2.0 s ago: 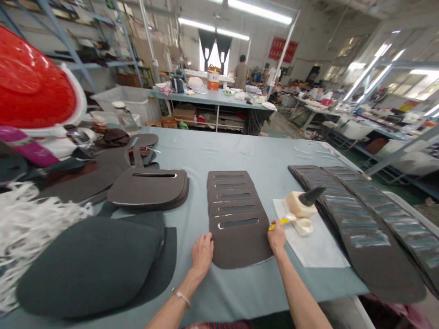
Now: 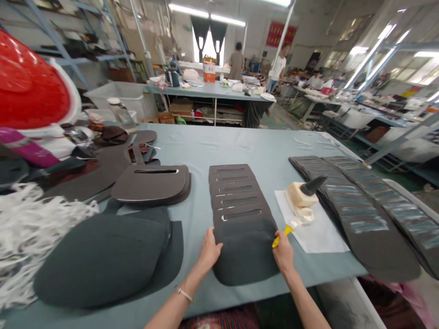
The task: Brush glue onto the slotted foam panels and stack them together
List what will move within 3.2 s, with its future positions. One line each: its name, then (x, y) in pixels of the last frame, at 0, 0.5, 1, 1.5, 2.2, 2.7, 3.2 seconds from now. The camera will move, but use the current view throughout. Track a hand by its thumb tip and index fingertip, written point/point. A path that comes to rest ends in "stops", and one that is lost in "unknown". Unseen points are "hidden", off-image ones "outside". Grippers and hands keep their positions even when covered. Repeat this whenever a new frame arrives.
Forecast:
yellow-handled glue brush: (283, 235) (286, 231) (198, 198) (110, 165) (183, 168) (99, 192) (144, 176)
dark green fabric piece: (246, 250) (250, 249) (207, 211) stops
left hand: (220, 244)/(215, 229) (221, 241)/(216, 230) (145, 204)/(145, 196) (134, 198)/(137, 188) (134, 195)/(137, 186) (109, 180)/(118, 177) (120, 187)/(127, 181)
right hand: (280, 244)/(275, 237) (277, 232)/(280, 230) unknown

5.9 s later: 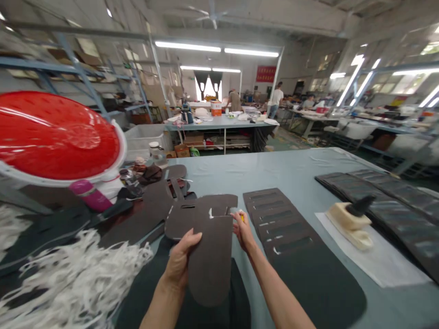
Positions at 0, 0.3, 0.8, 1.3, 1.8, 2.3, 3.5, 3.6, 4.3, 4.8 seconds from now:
yellow-handled glue brush: (242, 218) (313, 250) (361, 263) (350, 256) (347, 256) hidden (352, 256) (355, 257) (267, 279) (332, 276)
slotted gray foam panel: (210, 256) (268, 277) (322, 293) (318, 291) (319, 290) (320, 290) (323, 289) (317, 287) (300, 262) (300, 262)
dark green fabric piece: (141, 297) (141, 297) (141, 297) (141, 297) (141, 297) (141, 297) (141, 297) (141, 297) (189, 303) (270, 306)
left hand: (202, 236)/(208, 225) (254, 262)/(252, 250) (302, 295)/(289, 291) (293, 294)/(286, 289) (292, 296)/(286, 291) (293, 295)/(287, 292) (288, 292)/(284, 290) (275, 290)/(271, 288) (241, 300)/(238, 291) (265, 297)/(259, 292)
right hand: (237, 215)/(237, 216) (302, 252)/(307, 248) (353, 267)/(352, 263) (346, 263)/(344, 259) (346, 262)/(343, 257) unknown

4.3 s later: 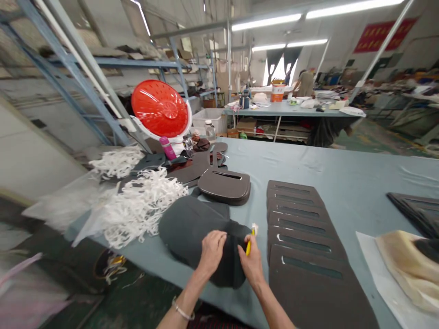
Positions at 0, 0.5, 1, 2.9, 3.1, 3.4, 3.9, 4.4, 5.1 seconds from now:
yellow-handled glue brush: (251, 239) (328, 282) (402, 328) hidden (280, 199) (208, 169) (212, 161) (247, 181) (238, 189)
dark green fabric piece: (202, 238) (263, 279) (318, 322) (310, 273) stops
left hand: (224, 237)/(226, 234) (246, 253)/(245, 249) (281, 292)/(280, 272) (230, 214)/(231, 214) (216, 196)/(218, 195) (212, 192)/(216, 186) (212, 191)/(215, 186) (215, 189)/(219, 185) (206, 181)/(210, 177)
right hand: (240, 246)/(244, 243) (312, 287)/(316, 279) outside/(380, 324) unknown

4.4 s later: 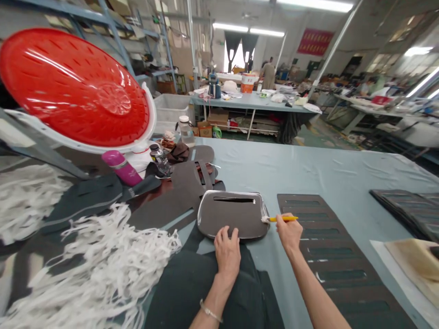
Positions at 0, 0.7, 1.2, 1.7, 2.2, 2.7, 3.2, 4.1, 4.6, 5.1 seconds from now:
yellow-handled glue brush: (279, 218) (278, 241) (254, 207) (262, 202) (281, 215) (274, 216) (320, 263) outside outside outside
slotted gray foam panel: (232, 215) (232, 215) (232, 215) (232, 215) (228, 215) (243, 214) (273, 304) outside outside outside
left hand: (235, 240)/(237, 230) (213, 226)/(217, 217) (218, 228)/(221, 219) (220, 226)/(222, 219) (259, 211)/(259, 210) (252, 210)/(253, 212) (291, 311)/(289, 279) outside outside outside
right hand: (281, 216)/(279, 219) (269, 236)/(270, 238) (249, 204)/(249, 204) (259, 200)/(258, 200) (276, 216)/(273, 211) (268, 217)/(265, 217) (316, 259)/(312, 255) outside outside outside

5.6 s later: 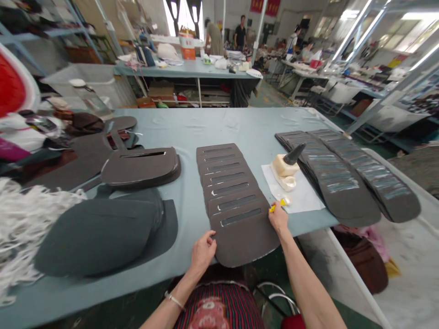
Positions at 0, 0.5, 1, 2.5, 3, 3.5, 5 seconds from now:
yellow-handled glue brush: (278, 206) (279, 206) (279, 206) (297, 230) (286, 252) (299, 239) (258, 206)
left hand: (214, 241)/(216, 234) (214, 242)/(216, 234) (213, 243)/(216, 234) (223, 250)/(222, 235) (224, 251)/(223, 234) (223, 252)/(221, 234) (215, 235)/(216, 225)
right hand: (272, 210)/(274, 206) (272, 210)/(274, 207) (271, 210)/(274, 207) (277, 226)/(284, 225) (272, 242)/(282, 244) (292, 238)/(293, 233) (255, 206)/(255, 208)

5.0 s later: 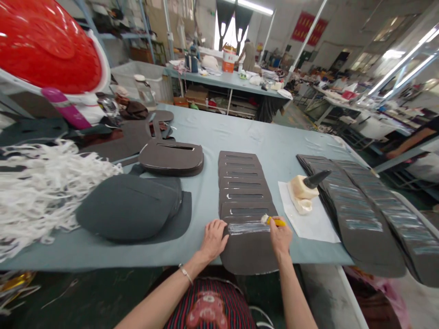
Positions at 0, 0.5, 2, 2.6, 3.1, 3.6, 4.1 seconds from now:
yellow-handled glue brush: (273, 220) (278, 214) (329, 213) (316, 216) (238, 192) (234, 190) (270, 192)
left hand: (226, 236)/(228, 227) (227, 234)/(229, 223) (215, 218)/(210, 221) (207, 221)/(206, 216) (224, 206)/(226, 200) (222, 205)/(224, 199) (221, 203)/(223, 198)
right hand: (270, 219)/(269, 220) (277, 211)/(276, 212) (333, 213)/(327, 215) (316, 214)/(314, 216) (238, 191)/(239, 192) (237, 188)/(237, 190) (268, 190)/(269, 193)

